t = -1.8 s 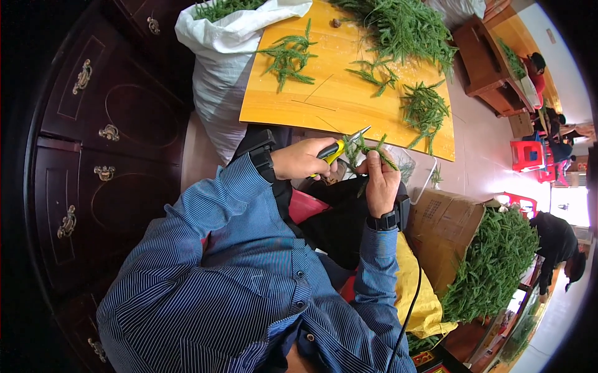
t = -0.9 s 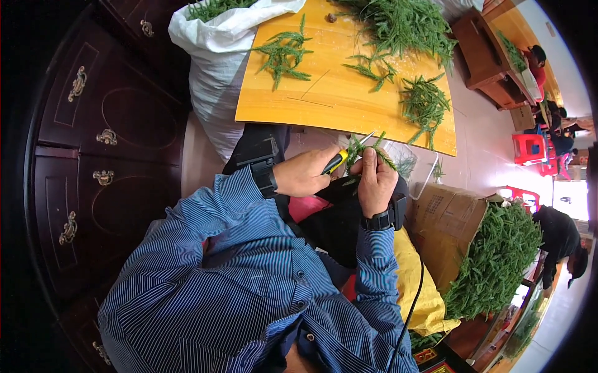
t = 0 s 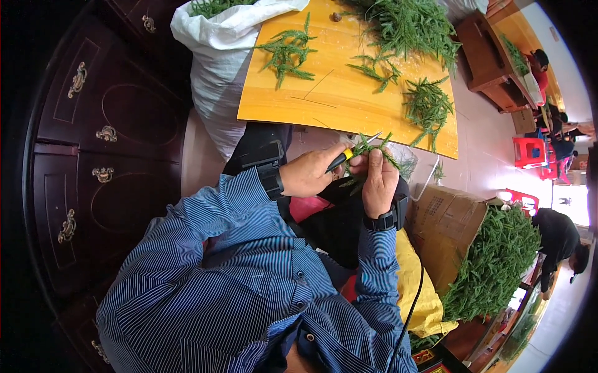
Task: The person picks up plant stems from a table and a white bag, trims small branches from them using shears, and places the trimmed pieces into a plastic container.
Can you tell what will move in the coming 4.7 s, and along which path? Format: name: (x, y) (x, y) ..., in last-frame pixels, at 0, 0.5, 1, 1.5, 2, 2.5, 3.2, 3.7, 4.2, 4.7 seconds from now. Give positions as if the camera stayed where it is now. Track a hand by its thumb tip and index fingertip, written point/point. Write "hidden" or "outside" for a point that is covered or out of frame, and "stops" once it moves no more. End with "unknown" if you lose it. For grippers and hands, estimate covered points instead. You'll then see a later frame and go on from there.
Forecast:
yellow and black pliers: (349, 154) (348, 147) (348, 139) (345, 131) (339, 128) (341, 159) (343, 168) (344, 171) (334, 170) (332, 163)
green branched sprig: (370, 150) (370, 144) (369, 134) (365, 129) (385, 125) (398, 67) (302, 47) hidden hidden hidden
green branched sprig: (377, 70) (377, 70) (377, 70) (377, 70) (377, 70) (377, 70) (377, 70) (372, 64) (396, 80) (408, 146)
left hand: (334, 173)/(352, 144) (334, 164)/(353, 138) (335, 155)/(347, 130) (339, 144)/(341, 125) (338, 142)/(346, 137) (338, 173)/(345, 163) (344, 182)/(348, 176) (340, 189)/(344, 181) (330, 183)/(338, 176) (328, 175)/(337, 169)
right hand: (377, 150)/(362, 154) (376, 144)/(360, 148) (372, 134)/(355, 141) (372, 127)/(356, 133) (392, 122)/(379, 128) (417, 62)/(403, 57) (306, 59)/(319, 45) (369, 70)/(380, 60) (392, 94)/(396, 92) (394, 144)/(399, 138)

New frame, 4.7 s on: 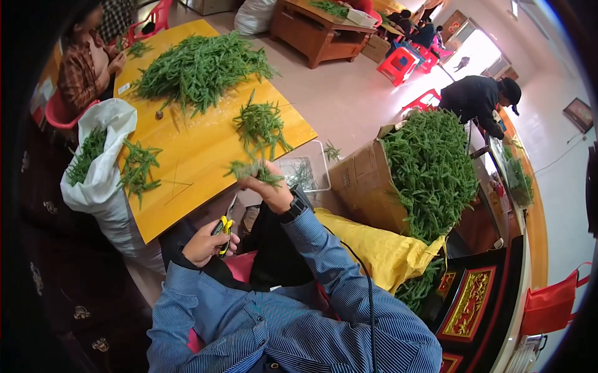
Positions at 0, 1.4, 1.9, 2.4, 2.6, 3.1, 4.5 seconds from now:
yellow and black pliers: (225, 225) (210, 207) (211, 207) (212, 208) (212, 207) (212, 208) (220, 210)
green branched sprig: (252, 172) (241, 180) (243, 179) (243, 179) (244, 180) (237, 181) (240, 187)
left hand: (228, 236)/(233, 226) (211, 226)/(207, 203) (212, 226)/(209, 203) (213, 226)/(209, 203) (213, 225)/(209, 202) (217, 222)/(210, 203) (221, 227)/(216, 201)
right hand: (245, 178)/(247, 170) (247, 194)/(245, 192) (248, 193)/(245, 190) (248, 193)/(246, 191) (249, 192)/(247, 190) (242, 188)/(239, 185) (244, 195)/(242, 196)

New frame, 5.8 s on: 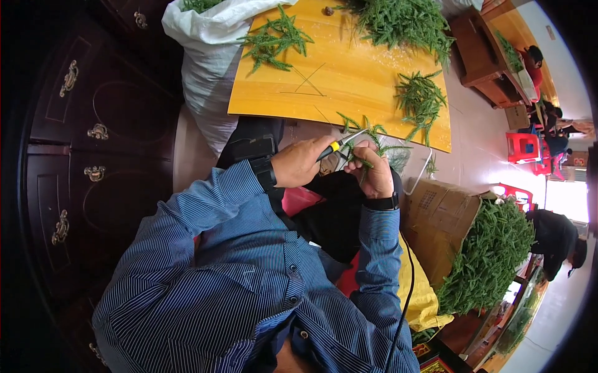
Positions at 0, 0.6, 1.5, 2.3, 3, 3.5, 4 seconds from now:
green branched sprig: (365, 142) (371, 139) (362, 145) (355, 150) (352, 150) (353, 148) (350, 143)
left hand: (324, 160)/(335, 137) (327, 167)/(335, 157) (323, 168)/(334, 159) (326, 169)/(336, 151) (324, 168)/(341, 146) (325, 169)/(340, 146) (324, 163)/(339, 134)
right hand: (358, 149)/(357, 151) (348, 151)/(360, 135) (377, 137)/(391, 131) (368, 141)/(365, 148) (366, 141)/(363, 148) (367, 140)/(366, 147) (363, 135)/(360, 142)

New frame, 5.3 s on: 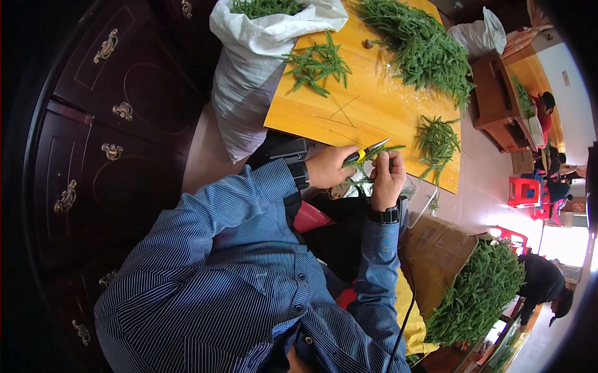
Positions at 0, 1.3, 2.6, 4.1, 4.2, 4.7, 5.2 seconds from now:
yellow and black pliers: (362, 155) (358, 147) (335, 148) (350, 130) (349, 132) (356, 146) (326, 104)
green branched sprig: (373, 159) (417, 144) hidden hidden hidden hidden hidden
green branched sprig: hidden hidden hidden (368, 166) (368, 166) (359, 181) (385, 172)
left hand: (357, 168)/(363, 148) (351, 161)/(365, 153) (329, 164)/(343, 157) (360, 157)/(359, 142) (358, 159)/(359, 144) (354, 175)/(361, 160) (334, 128)/(338, 113)
right hand: (384, 152)/(381, 158) (432, 136)/(433, 140) (453, 116)/(461, 111) (382, 165)/(384, 164) (381, 166)/(383, 166) (373, 183)/(372, 173) (396, 176)/(392, 173)

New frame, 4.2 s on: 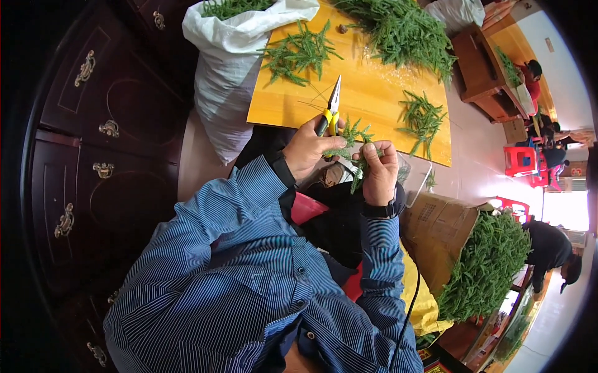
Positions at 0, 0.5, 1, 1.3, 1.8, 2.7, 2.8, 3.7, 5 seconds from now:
yellow and black pliers: (332, 116) (341, 130) (304, 91) (348, 157) (346, 159) (345, 160) (343, 160) (348, 166) (345, 159)
green branched sprig: (355, 147) (348, 164) (374, 151) (389, 142) (381, 142) (379, 141) (379, 140) (379, 170) (367, 179)
left hand: (344, 142)/(343, 127) (342, 159)/(348, 143) (316, 114)/(318, 99) (338, 172)/(351, 160) (334, 176)/(345, 162) (339, 178)/(342, 169) (339, 175)/(341, 165) (346, 180)/(353, 161) (343, 176)/(350, 162)
right hand: (369, 146)/(371, 146) (363, 164)/(361, 154) (385, 155)/(381, 152) (394, 155)/(396, 152) (379, 154)/(386, 154) (374, 156)/(382, 156) (379, 156)/(385, 155) (396, 158)/(395, 156) (375, 161)/(376, 158)

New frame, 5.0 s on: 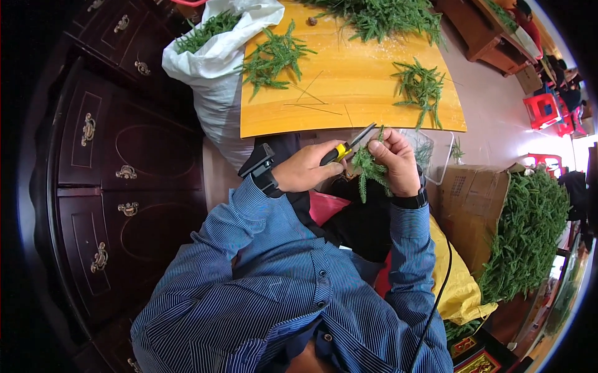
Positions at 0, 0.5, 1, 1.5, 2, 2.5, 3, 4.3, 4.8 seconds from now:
yellow and black pliers: (343, 150) (342, 150) (344, 153) (343, 152) (345, 159) (345, 160) (347, 147) (343, 158) (344, 163)
green branched sprig: (370, 165) (360, 161) (367, 169) (368, 173) (367, 174) (364, 170) (360, 155) (366, 165) (364, 166)
left hand: (343, 168)/(350, 152) (344, 166)/(346, 145) (343, 167)/(352, 141) (341, 169)/(351, 139) (340, 177)/(352, 150) (341, 176)/(351, 147) (345, 161)/(349, 140) (337, 174)/(343, 147) (333, 177)/(344, 150)
right hand: (373, 145)/(374, 142) (363, 153)/(356, 145) (364, 157)/(353, 153) (364, 159)/(355, 155) (362, 163)/(353, 156) (360, 160)/(356, 153) (360, 147)/(355, 140) (358, 159)/(358, 155) (359, 162)/(359, 158)

